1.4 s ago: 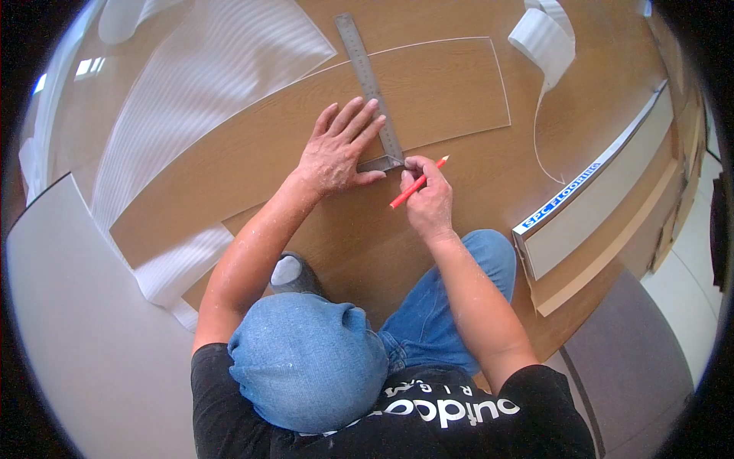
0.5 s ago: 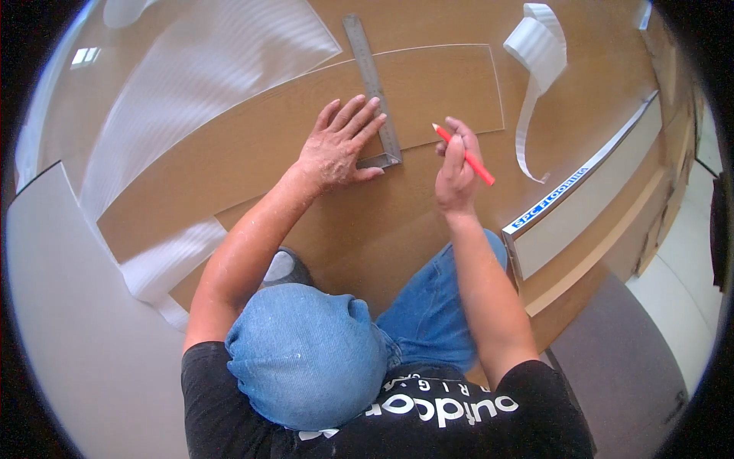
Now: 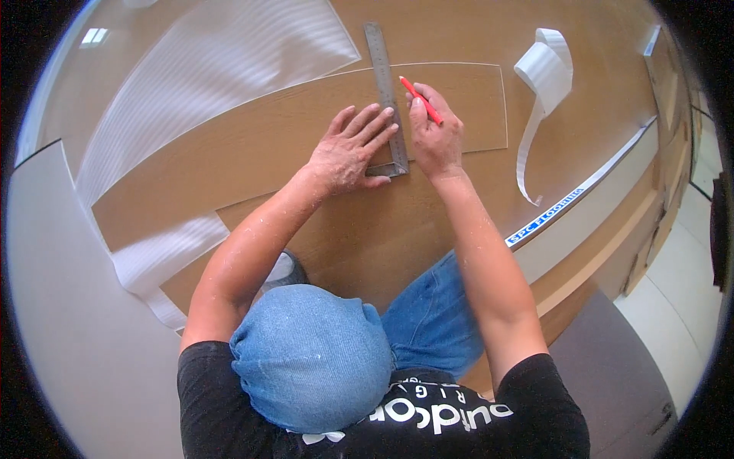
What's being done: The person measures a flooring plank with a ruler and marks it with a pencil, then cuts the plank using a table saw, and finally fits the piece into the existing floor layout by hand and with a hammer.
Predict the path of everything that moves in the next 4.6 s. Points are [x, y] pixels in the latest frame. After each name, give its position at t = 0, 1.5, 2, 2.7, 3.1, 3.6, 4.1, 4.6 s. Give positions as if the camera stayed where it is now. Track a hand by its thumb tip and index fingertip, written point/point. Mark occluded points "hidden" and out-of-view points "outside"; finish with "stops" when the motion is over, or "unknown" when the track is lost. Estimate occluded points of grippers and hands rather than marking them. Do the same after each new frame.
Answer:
metal try square: [388, 106] [391, 114] [402, 226] [403, 202] [389, 233] stops
red pencil: [421, 101] [476, 189] [424, 194] [423, 203] [433, 225] stops
medium-length wood-look plank: hidden hidden [220, 335] [255, 332] [223, 317] [207, 315] [255, 154] [84, 217]
left hand: [385, 180]/[395, 125] [385, 174]/[394, 126] [289, 250]/[281, 235] [256, 330]/[255, 334] [209, 318]/[219, 315] [109, 295]/[62, 247] [145, 383]/[143, 373] outside
right hand: [418, 100]/[417, 88] [475, 189]/[473, 170] [401, 227]/[410, 200] [405, 217]/[422, 197] [379, 242]/[393, 213] [283, 232]/[272, 206] [326, 147]/[322, 141] [271, 264]/[283, 275]

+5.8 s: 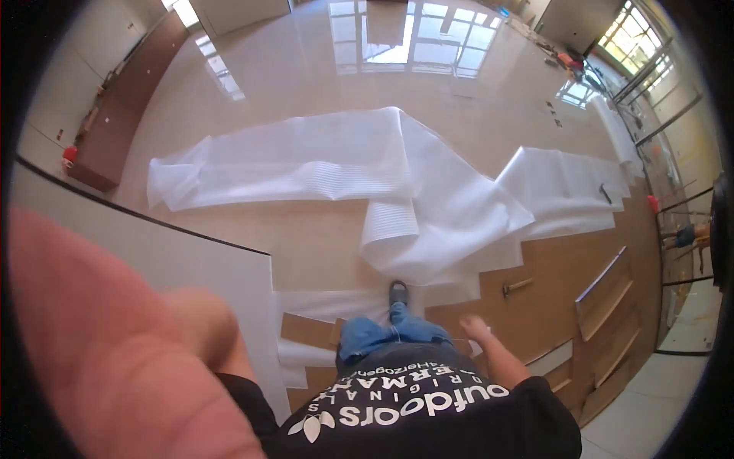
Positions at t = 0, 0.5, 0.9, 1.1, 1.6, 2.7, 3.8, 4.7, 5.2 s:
left hand: [192, 326]/[146, 288] [208, 11]/[203, 3] outside outside outside outside outside outside outside
right hand: [460, 321]/[462, 323] [440, 190]/[443, 193] [404, 90]/[406, 95] [365, 19]/[366, 23] unknown

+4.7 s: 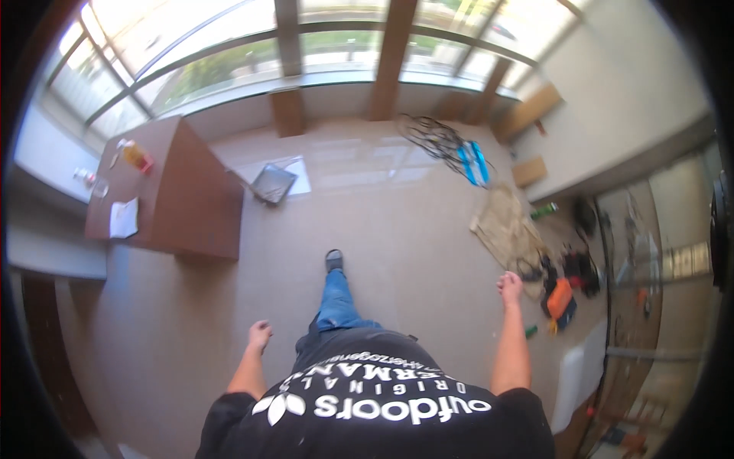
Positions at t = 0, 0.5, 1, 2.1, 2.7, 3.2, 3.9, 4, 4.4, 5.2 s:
bundle of short wood-look planks: [288, 112] [288, 112] [288, 112] [305, 111] [419, 92] [497, 155] [510, 167] [512, 166] [518, 169] [495, 162]
left hand: [270, 327]/[269, 321] [290, 173]/[291, 171] [294, 120]/[295, 118] [297, 115]/[296, 118] [415, 88]/[413, 91] [480, 74]/[480, 75] [563, 93]/[566, 93] [563, 93]/[568, 93] [561, 93]/[567, 93] [548, 101]/[546, 100]
right hand: [505, 274]/[503, 272] [450, 283]/[451, 285] [430, 124]/[430, 127] [386, 119]/[389, 127] [421, 99]/[419, 104] [498, 162]/[498, 169] [517, 172]/[514, 179] [519, 170]/[516, 178] [521, 167]/[519, 175] [493, 154]/[484, 157]

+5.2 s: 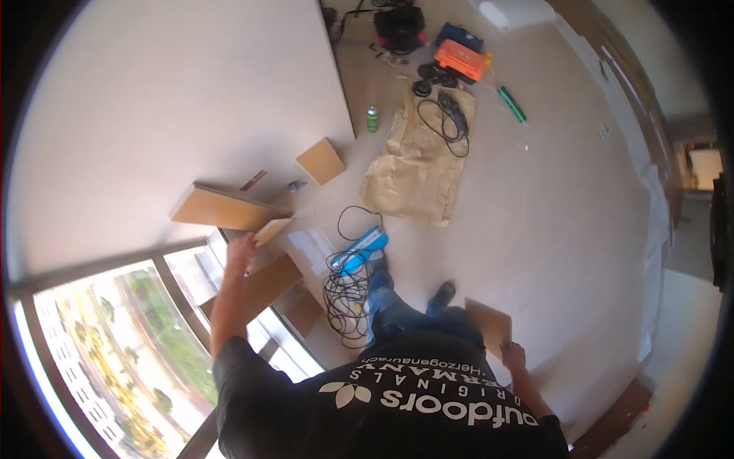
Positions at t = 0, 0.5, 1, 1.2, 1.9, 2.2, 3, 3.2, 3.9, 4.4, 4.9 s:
bundle of short wood-look planks: [490, 326] [506, 354] [552, 350] [566, 350] [626, 305] [642, 288] [675, 245] [676, 242] [686, 217] [687, 211] [686, 205]
bundle of longer wood-look planks: [270, 232] [408, 234] [568, 232] [600, 231] [644, 213] [655, 207] [672, 186] [677, 183] [685, 166] [687, 165] [695, 170]
left hand: [254, 243]/[252, 244] [447, 248]/[433, 245] [611, 237]/[608, 233] [639, 233]/[637, 229] [672, 213]/[671, 210] [678, 208]/[676, 205] [688, 185]/[687, 184] [691, 182]/[690, 180] [697, 168]/[696, 166] [696, 164]/[695, 163] [702, 169]/[702, 168]
right hand: [500, 344]/[505, 349] [505, 364]/[504, 366] [550, 363]/[548, 365] [565, 357]/[557, 363] [627, 309]/[623, 314] [643, 296]/[640, 300] [677, 249]/[676, 254] [677, 245]/[676, 249] [687, 220]/[687, 223] [690, 215]/[689, 217] [687, 205]/[686, 207]

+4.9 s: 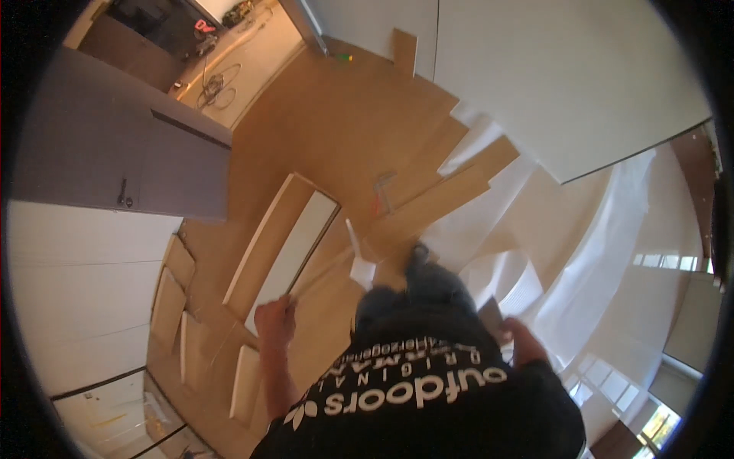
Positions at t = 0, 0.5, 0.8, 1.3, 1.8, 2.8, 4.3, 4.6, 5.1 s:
bundle of short wood-look planks: [492, 319] [455, 199] [438, 154] [406, 126] [382, 66] [402, 56] [425, 65] [427, 65] [421, 57]
bundle of longer wood-look planks: [319, 275] [306, 109] [338, 52] [373, 24] [395, 20] stops
left hand: [294, 302]/[289, 297] [276, 89]/[275, 87] [319, 31]/[322, 28] [363, 5]/[360, 5] outside [397, 32]/[399, 32] [423, 51]/[430, 47] [424, 53]/[430, 48] [437, 55]/[432, 54]
right hand: [496, 332]/[501, 330] [455, 210]/[464, 217] [437, 162]/[439, 168] [414, 116]/[416, 125] [372, 52]/[370, 58] [332, 66]/[330, 74] [358, 116]/[351, 118] [363, 118]/[358, 120] [402, 127]/[399, 129]

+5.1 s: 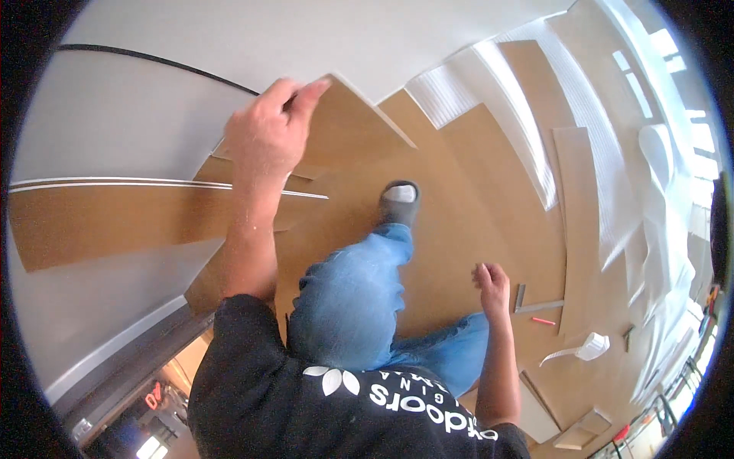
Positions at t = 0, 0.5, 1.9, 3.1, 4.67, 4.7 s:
red pencil: [542, 321] [542, 321] [542, 321] [542, 321] [479, 163] [477, 161]
short wood-look plank: [344, 132] [436, 142] [431, 187] [407, 157] [423, 161] [423, 162]
left hand: [325, 83]/[301, 103] [427, 80]/[406, 94] [413, 109]/[396, 131] [374, 127]/[377, 131] [396, 148]/[392, 148] [397, 148]/[393, 148]
right hand: [481, 266]/[477, 270] [487, 215]/[490, 210] [496, 233]/[488, 227] [522, 287]/[515, 294] [468, 153]/[467, 155] [465, 152]/[464, 153]

